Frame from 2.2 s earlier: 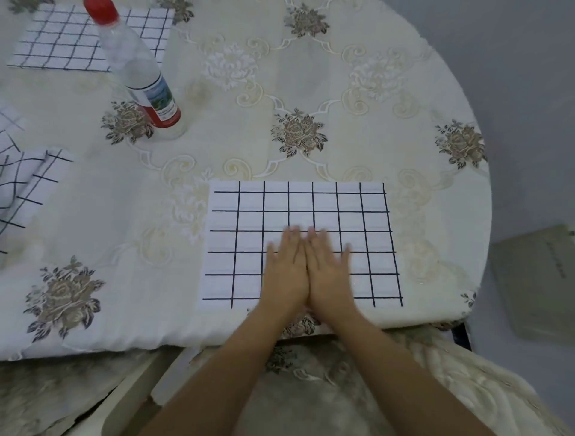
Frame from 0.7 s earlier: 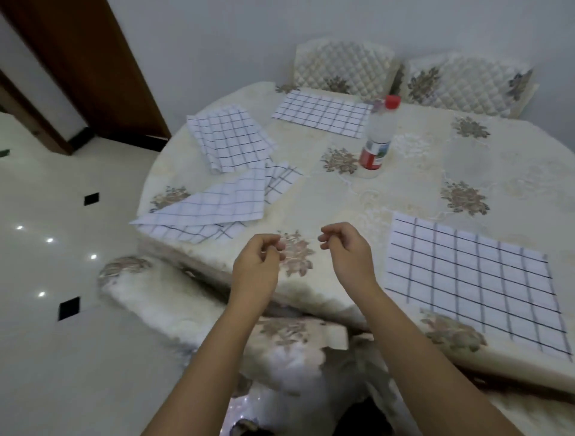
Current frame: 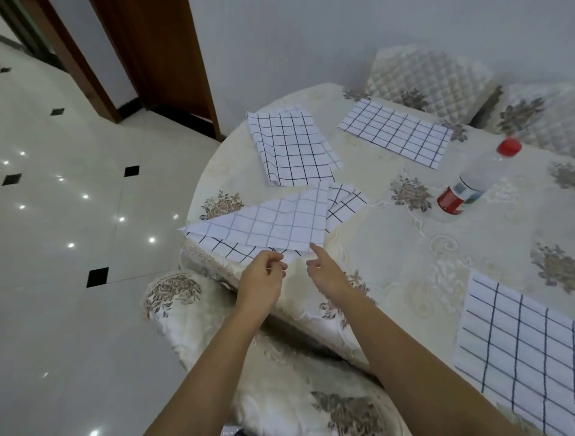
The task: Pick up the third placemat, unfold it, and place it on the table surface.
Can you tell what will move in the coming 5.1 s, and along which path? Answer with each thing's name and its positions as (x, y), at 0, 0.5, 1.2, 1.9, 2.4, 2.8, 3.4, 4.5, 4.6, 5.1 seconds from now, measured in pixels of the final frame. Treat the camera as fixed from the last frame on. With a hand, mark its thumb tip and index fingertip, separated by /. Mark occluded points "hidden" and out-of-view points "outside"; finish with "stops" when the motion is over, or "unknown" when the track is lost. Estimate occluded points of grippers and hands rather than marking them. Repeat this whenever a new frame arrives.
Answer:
white black-grid placemat: (277, 224) (274, 226) (318, 216) (372, 172) (396, 156) (402, 146) (386, 214) (324, 297) (322, 296) (325, 292)
left hand: (273, 260)/(283, 256) (303, 247)/(296, 219) (318, 165)/(315, 172) (302, 16)/(303, 28) outside outside/(322, 9) (276, 150)/(264, 176) (272, 224)/(268, 233) (272, 224)/(272, 232) (308, 309)/(314, 291)
right hand: (311, 264)/(309, 241) (340, 243)/(336, 225) (456, 202)/(454, 202) outside outside outside (569, 224)/(571, 249) (418, 272)/(412, 276) (415, 271)/(411, 273) (334, 321)/(343, 294)

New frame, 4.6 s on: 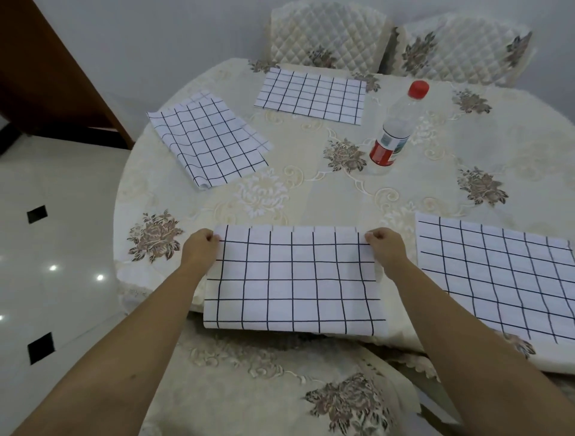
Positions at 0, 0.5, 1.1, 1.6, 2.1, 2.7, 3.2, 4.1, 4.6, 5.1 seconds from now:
white black-grid placemat: (294, 280) (292, 276) (293, 274) (290, 275) (307, 257) outside hidden outside outside outside
left hand: (215, 234)/(217, 243) (279, 308)/(281, 288) (282, 317)/(296, 271) (293, 335)/(290, 267) (275, 288)/(280, 286) outside unknown
right hand: (369, 234)/(366, 237) (308, 309)/(310, 280) (320, 348)/(305, 299) (311, 327)/(305, 278) (337, 256)/(338, 264) outside unknown

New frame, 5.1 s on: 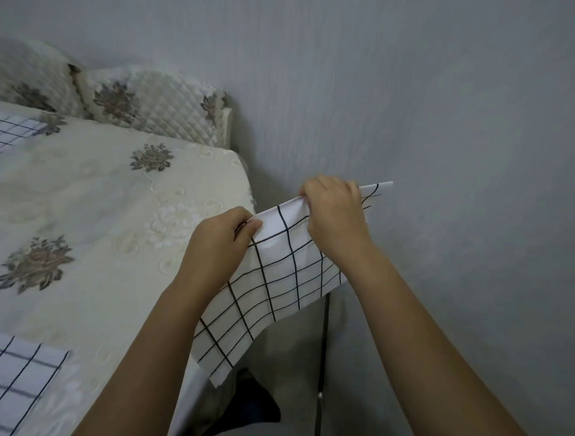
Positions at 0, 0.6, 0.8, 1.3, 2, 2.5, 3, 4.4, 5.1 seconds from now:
white black-grid placemat: (279, 270) (207, 189) (194, 179) (159, 179) (141, 186) (144, 189) (141, 184) (143, 191) (143, 191)
left hand: (254, 216)/(250, 227) (179, 164)/(178, 168) (161, 167)/(162, 169) (115, 194)/(121, 192) (130, 212)/(132, 216) (145, 225)/(141, 227) (139, 215)/(127, 222) (96, 191)/(75, 195) (76, 191)/(48, 190)
right hand: (324, 212)/(307, 202) (197, 136)/(188, 138) (176, 148)/(160, 143) (171, 167)/(161, 168) (150, 182)/(142, 185) (148, 202)/(134, 203) (153, 211)/(137, 208) (108, 179)/(101, 181) (96, 174)/(82, 168)

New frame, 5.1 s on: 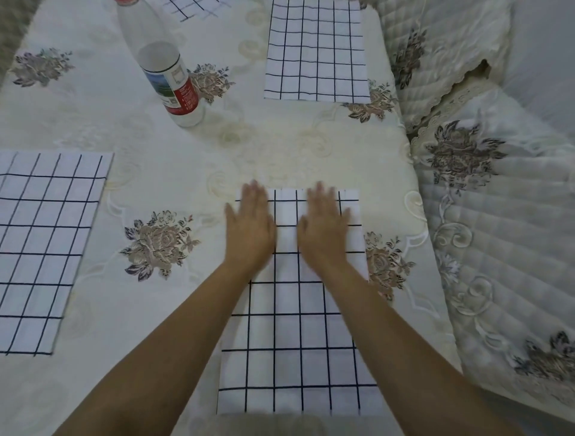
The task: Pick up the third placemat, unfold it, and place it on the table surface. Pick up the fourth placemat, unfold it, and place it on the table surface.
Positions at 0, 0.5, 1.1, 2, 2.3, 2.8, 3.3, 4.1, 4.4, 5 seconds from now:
left hand: (266, 214)/(256, 185) (215, 249)/(202, 226) (222, 316)/(215, 282) (127, 416)/(145, 391) outside outside outside outside outside outside
right hand: (305, 215)/(311, 189) (364, 234)/(368, 213) (362, 298)/(365, 277) (246, 373)/(241, 350) outside outside outside outside outside outside

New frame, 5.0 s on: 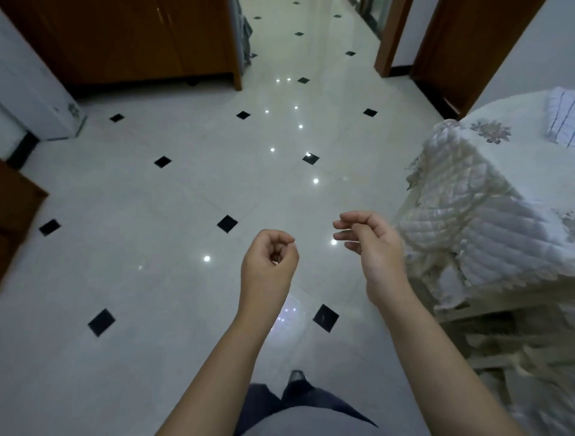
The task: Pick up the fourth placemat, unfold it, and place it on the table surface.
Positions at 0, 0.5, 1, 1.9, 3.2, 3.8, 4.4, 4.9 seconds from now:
white black-grid placemat: (562, 117) (562, 117) (562, 117) (562, 117) (555, 150) outside outside outside
left hand: (290, 244)/(295, 241) (267, 114)/(271, 107) (335, 57)/(340, 49) (487, 27)/(494, 21) outside outside outside outside
right hand: (353, 228)/(340, 218) (323, 114)/(312, 101) (377, 66)/(371, 52) (517, 32)/(519, 21) outside outside outside outside

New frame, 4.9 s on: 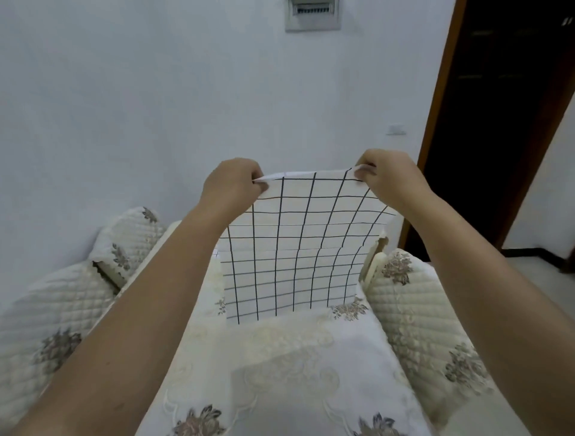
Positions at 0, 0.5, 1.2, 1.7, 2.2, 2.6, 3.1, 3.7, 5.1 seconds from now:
white black-grid placemat: (298, 245) (300, 299) (279, 435) outside outside outside outside outside outside
left hand: (262, 177)/(259, 181) (232, 301)/(231, 300) outside/(187, 435) (202, 429)/(204, 430) (204, 413)/(203, 428) (204, 399)/(200, 412) (202, 400)/(198, 411) (200, 407)/(188, 409) outside
right hand: (359, 163)/(357, 167) (372, 283)/(376, 288) (390, 433)/(387, 435) (359, 397)/(359, 403) (342, 383)/(340, 389) (342, 379)/(343, 383) (340, 376)/(343, 381) (340, 380)/(354, 368) outside

